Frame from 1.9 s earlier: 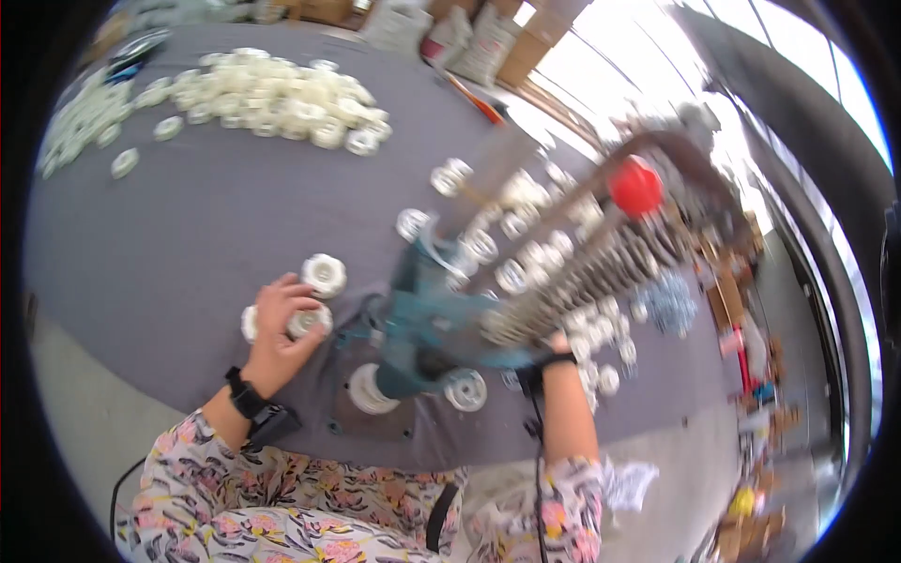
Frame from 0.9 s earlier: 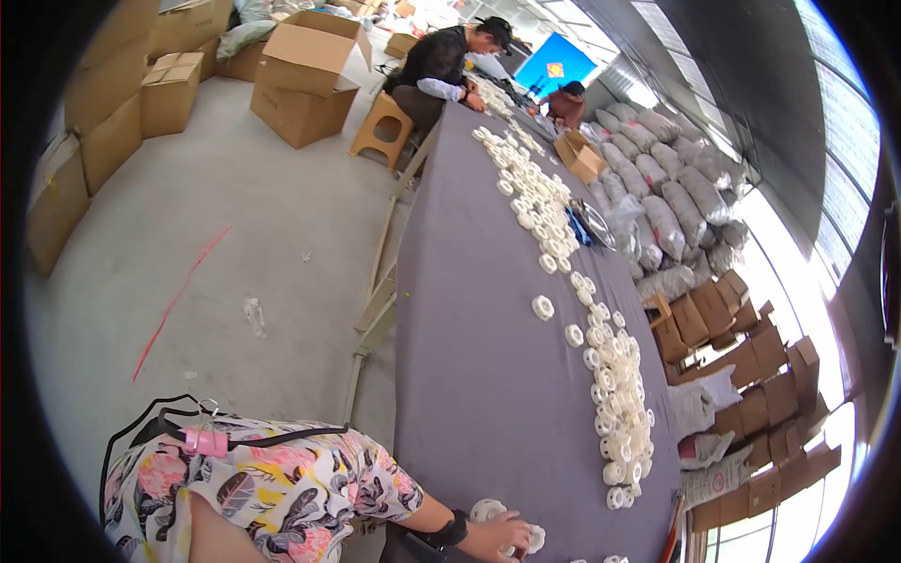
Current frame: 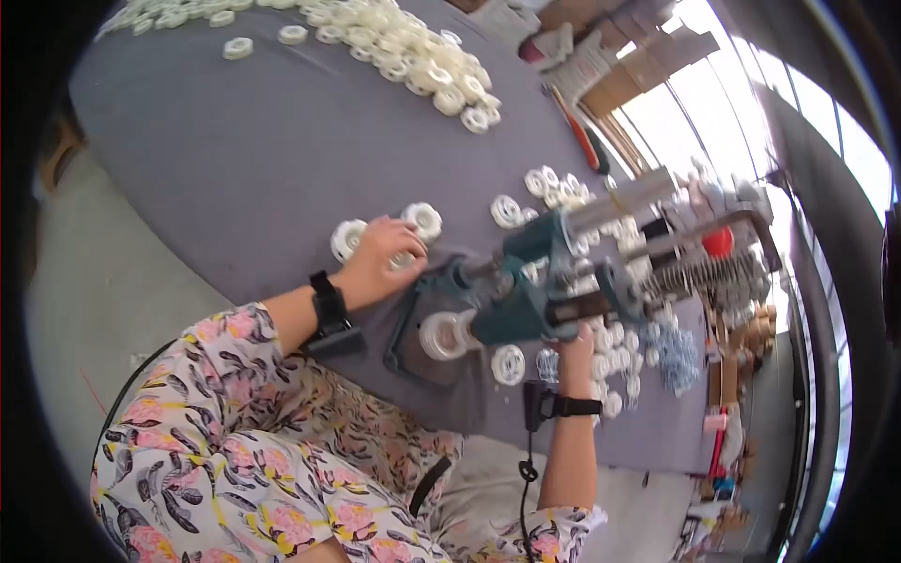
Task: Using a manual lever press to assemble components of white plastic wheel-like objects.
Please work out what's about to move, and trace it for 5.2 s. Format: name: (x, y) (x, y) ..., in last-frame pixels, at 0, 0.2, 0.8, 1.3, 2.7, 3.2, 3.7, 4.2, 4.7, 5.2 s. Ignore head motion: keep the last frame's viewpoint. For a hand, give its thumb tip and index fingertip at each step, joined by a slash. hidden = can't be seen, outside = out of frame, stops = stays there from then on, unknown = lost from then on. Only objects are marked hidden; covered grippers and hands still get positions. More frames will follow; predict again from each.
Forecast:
metal press lever with red knob: (683, 256) (683, 256) (683, 256) (683, 256) (683, 256) (685, 259) (560, 408) (527, 392) (538, 400) (626, 256)
white plastic wheel assembly: hidden (500, 349) (458, 314) (454, 329) (451, 333) (451, 334) (455, 330) (455, 330) (452, 333) (400, 246)
left hand: (421, 265)/(419, 261) (430, 281)/(430, 269) (463, 352)/(474, 308) (446, 360)/(466, 301) (445, 356)/(470, 304) (435, 365)/(474, 319) (435, 361)/(472, 315) (441, 361)/(473, 314) (440, 365)/(468, 316) (398, 265)/(408, 220)
right hand: (550, 334)/(552, 324) (510, 327)/(502, 325) (497, 333)/(473, 322) (464, 352)/(474, 326) (491, 367)/(503, 348) (765, 221)/(749, 190) (564, 490)/(592, 461) (486, 409)/(475, 420) (522, 438)/(525, 418) (645, 316)/(635, 296)

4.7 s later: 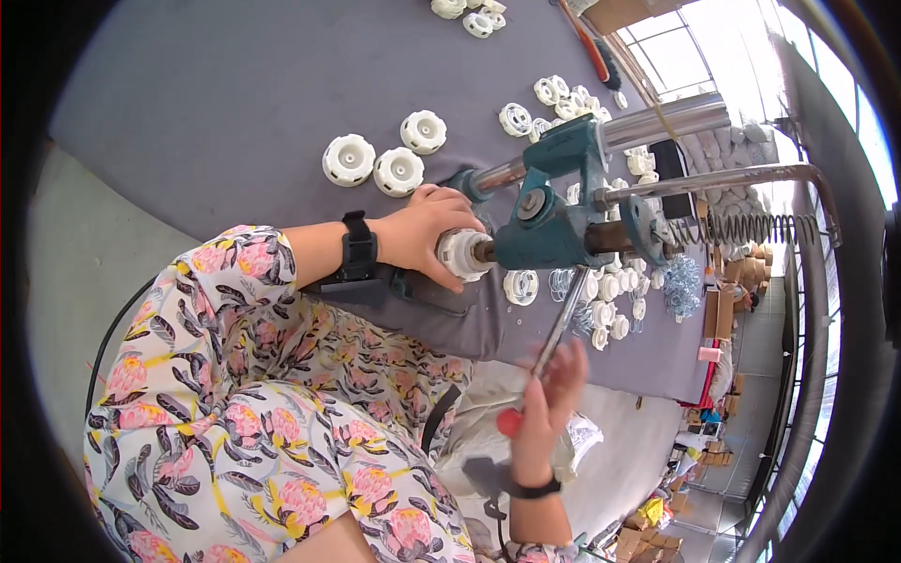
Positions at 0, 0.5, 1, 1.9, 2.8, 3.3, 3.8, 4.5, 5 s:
metal press lever with red knob: (558, 329) (653, 177) (653, 177) (653, 177) (653, 177) (729, 193) (591, 338) (562, 312) (561, 321)
white plastic wheel assembly: (463, 253) (403, 161) (382, 121) (390, 123) stops
white plastic wheel assembly: hidden hidden (589, 284) (499, 273) (470, 251) (468, 253) (468, 247) (465, 237) (463, 240)
left hand: (451, 289)/(481, 234) (401, 182)/(410, 132) (380, 131)/(382, 89) (469, 284)/(485, 230) (459, 293)/(486, 227) (449, 290)/(483, 233) (450, 285)/(482, 229) (460, 273)/(478, 214) (454, 279)/(480, 224)
right hand: (540, 373)/(543, 350) (674, 245)/(662, 221) (577, 293)/(601, 276) (515, 258)/(498, 256) (680, 277)/(689, 262) (793, 163)/(767, 128) (587, 455)/(596, 400) (519, 355)/(506, 350) (518, 367)/(506, 360)

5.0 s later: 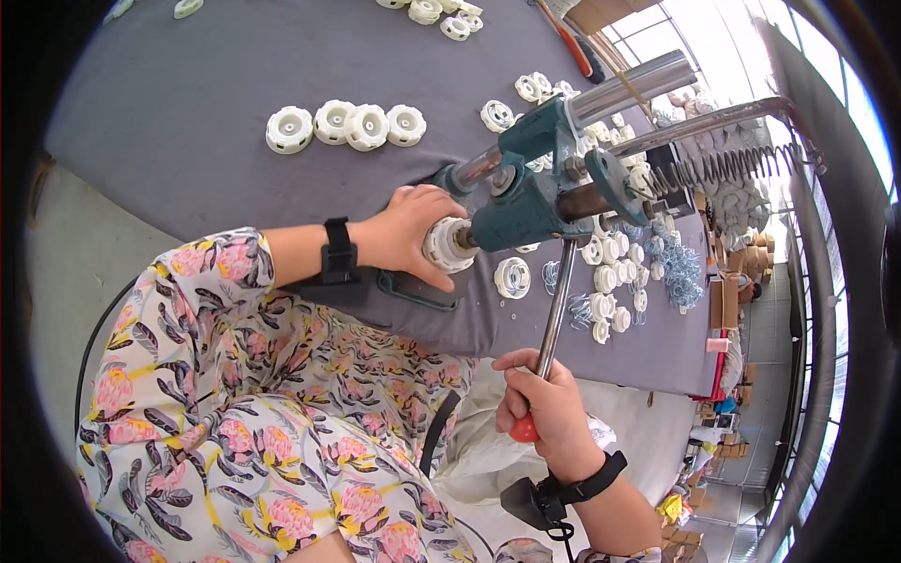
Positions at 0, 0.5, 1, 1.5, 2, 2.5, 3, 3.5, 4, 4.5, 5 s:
metal press lever with red knob: (553, 324) (571, 335) (564, 338) (649, 305) (619, 325) (564, 344) (568, 344) (575, 356) (551, 347) (549, 349) (556, 340)
white plastic wheel assembly: (449, 243) (451, 246) (452, 249) (464, 251) (460, 247) (453, 253) (453, 255) (458, 262) stops
left hand: (441, 284)/(465, 226) (436, 281)/(468, 230) (450, 289)/(469, 229) (456, 290)/(466, 226) (457, 287)/(463, 217) (445, 298)/(467, 226) (448, 295)/(464, 233) (444, 303)/(476, 239) (456, 310)/(473, 247) stops
right hand: (510, 374)/(497, 367) (531, 384)/(517, 381) (524, 389)/(511, 372) (794, 353)/(726, 367) (685, 406)/(665, 348) (525, 419)/(532, 370) (546, 419)/(525, 392) (537, 392)/(528, 421) (512, 363)/(502, 403) (507, 363)/(498, 399) (517, 363)/(506, 398)

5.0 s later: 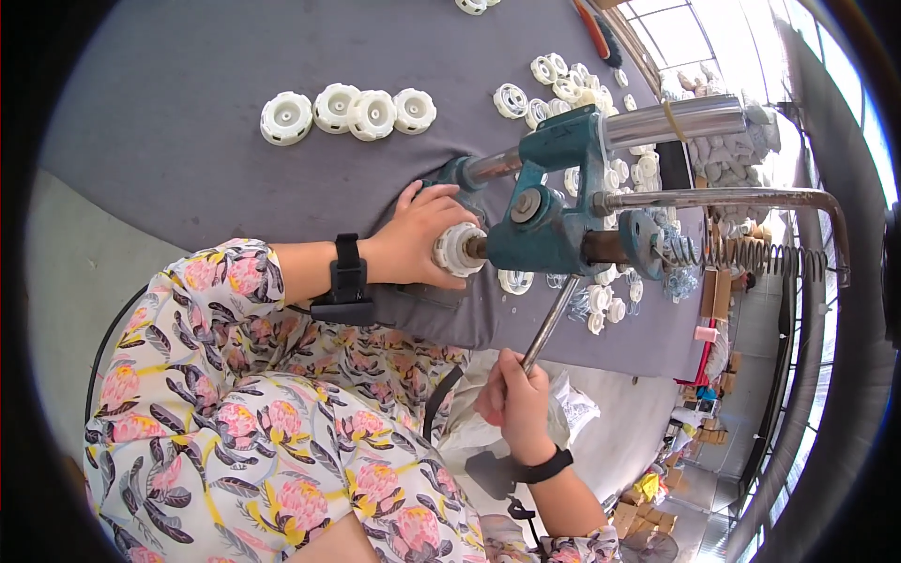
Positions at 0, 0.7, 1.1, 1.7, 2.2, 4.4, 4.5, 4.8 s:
metal press lever with red knob: (548, 327) (544, 336) (559, 344) (535, 337) (544, 322) (551, 323) (559, 327) (644, 226)
white plastic wheel assembly: (459, 249) (458, 255) (458, 252) (456, 258) (452, 246) (450, 245) (449, 245) (442, 234)
left hand: (457, 288)/(474, 228) (457, 287)/(471, 227) (447, 288)/(473, 229) (457, 293)/(468, 236) (450, 283)/(462, 226) (453, 282)/(463, 225) (450, 281)/(461, 224) (440, 268)/(454, 210)
right hand: (508, 349)/(497, 380) (503, 356)/(494, 384) (524, 374)/(514, 400) (497, 353)/(484, 377) (511, 364)/(498, 347) (539, 360)/(542, 338) (560, 362)/(567, 328) (758, 218)/(727, 176)

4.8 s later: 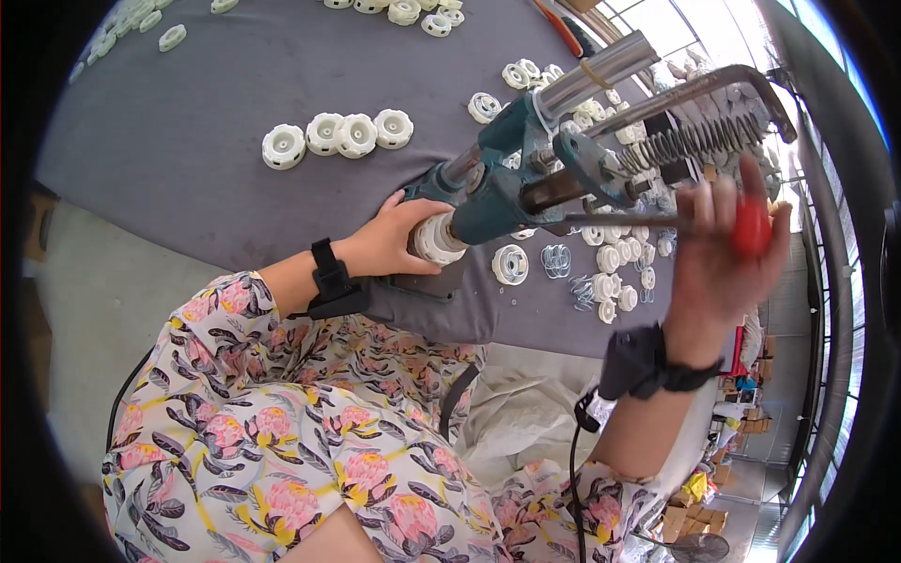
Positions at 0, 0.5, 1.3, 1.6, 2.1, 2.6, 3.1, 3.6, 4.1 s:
metal press lever with red knob: (648, 221) (602, 117) stops
white plastic wheel assembly: (438, 239) (383, 209) (407, 295) (414, 299) (417, 301) (414, 302) (411, 303) (412, 295) (450, 262)
left hand: (438, 274)/(450, 213) (401, 235)/(387, 184) (397, 310)/(405, 274) (396, 318)/(421, 287) (395, 337)/(412, 264) (391, 335)/(408, 263) (389, 336)/(405, 265) (393, 329)/(406, 261) (404, 278)/(411, 223)
right hand: (784, 206)/(742, 154) (640, 174)/(649, 155) (411, 313)/(420, 291) (413, 324)/(430, 269) (408, 340)/(439, 272) (402, 340)/(442, 272) (400, 342)/(439, 275) (400, 331)/(438, 271) (427, 283)/(474, 249)

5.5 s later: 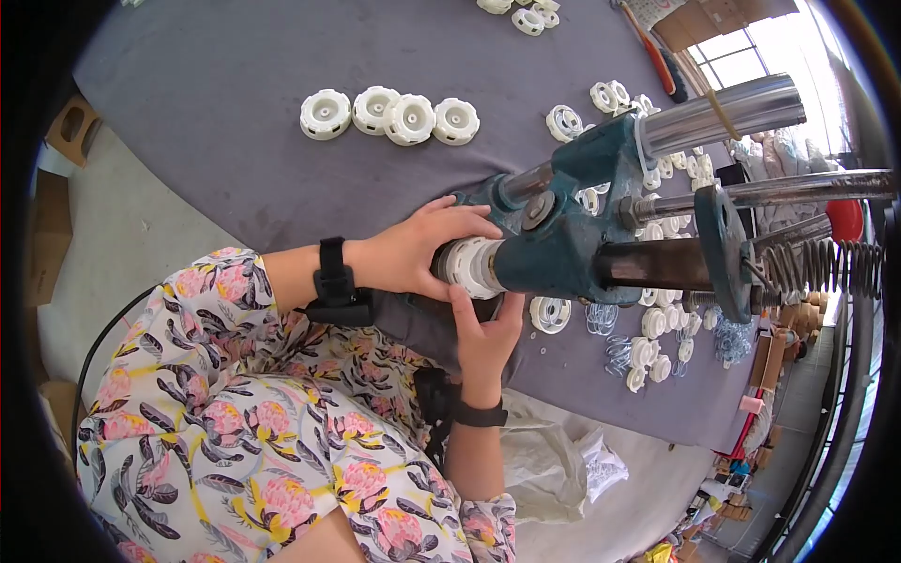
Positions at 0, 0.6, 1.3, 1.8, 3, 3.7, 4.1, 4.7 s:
white plastic wheel assembly: (472, 267) (471, 262) (453, 318) (442, 322) (439, 319) (444, 321) (454, 322) (450, 343)
left hand: (463, 299)/(494, 241) (457, 297)/(495, 233) (430, 325)/(450, 296) (425, 330)/(437, 302) (423, 322)/(430, 301) (428, 323)/(432, 306) (435, 325)/(444, 304) (430, 347)/(449, 330)
right hand: (457, 287)/(495, 260) (455, 281)/(501, 249) (478, 320)/(463, 308) (437, 329)/(451, 307) (445, 329)/(458, 312) (451, 327)/(463, 314) (474, 329)/(466, 308) (474, 334)/(445, 308)

